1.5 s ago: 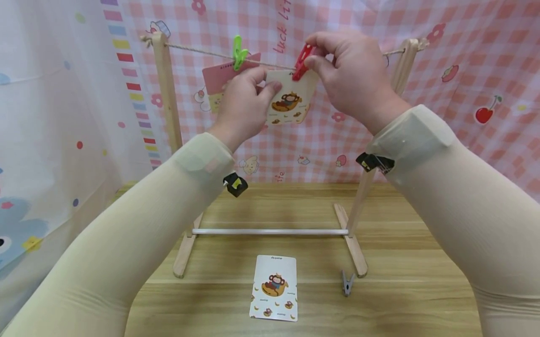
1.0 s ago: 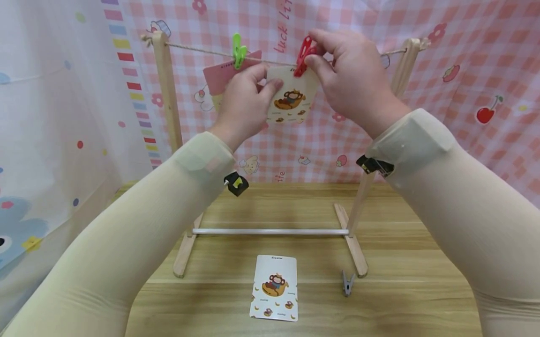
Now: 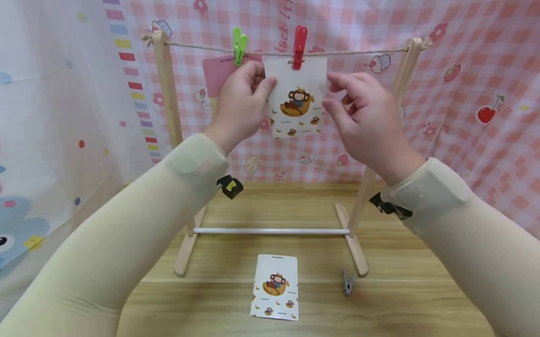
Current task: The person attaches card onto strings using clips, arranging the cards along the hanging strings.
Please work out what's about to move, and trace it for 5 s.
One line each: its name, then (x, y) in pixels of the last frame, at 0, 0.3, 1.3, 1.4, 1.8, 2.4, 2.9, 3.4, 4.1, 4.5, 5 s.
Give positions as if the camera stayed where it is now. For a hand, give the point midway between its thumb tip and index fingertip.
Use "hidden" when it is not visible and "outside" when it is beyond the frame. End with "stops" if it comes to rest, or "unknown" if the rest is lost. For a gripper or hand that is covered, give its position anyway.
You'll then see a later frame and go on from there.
left hand: (275, 82) (270, 88) (261, 187) (261, 196) (262, 227) (262, 249) (261, 256) (263, 259) (264, 260) (265, 262) (266, 264)
right hand: (320, 92) (327, 110) (325, 188) (325, 197) (333, 236) (341, 261) (337, 268) (334, 272) stops

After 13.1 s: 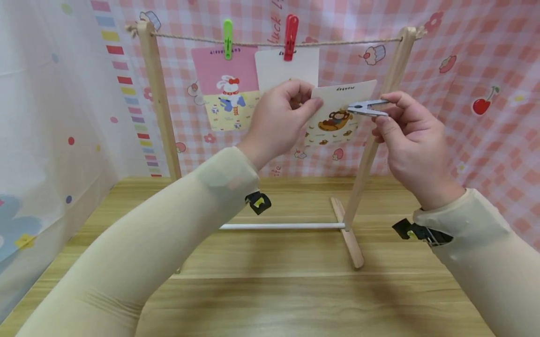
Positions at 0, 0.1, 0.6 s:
white monkey card: (337, 116) (340, 113) (343, 100)
gray clip: (367, 108) (369, 102) (378, 77)
left hand: (317, 105) (320, 101) (324, 90)
right hand: (369, 110) (371, 104) (382, 81)

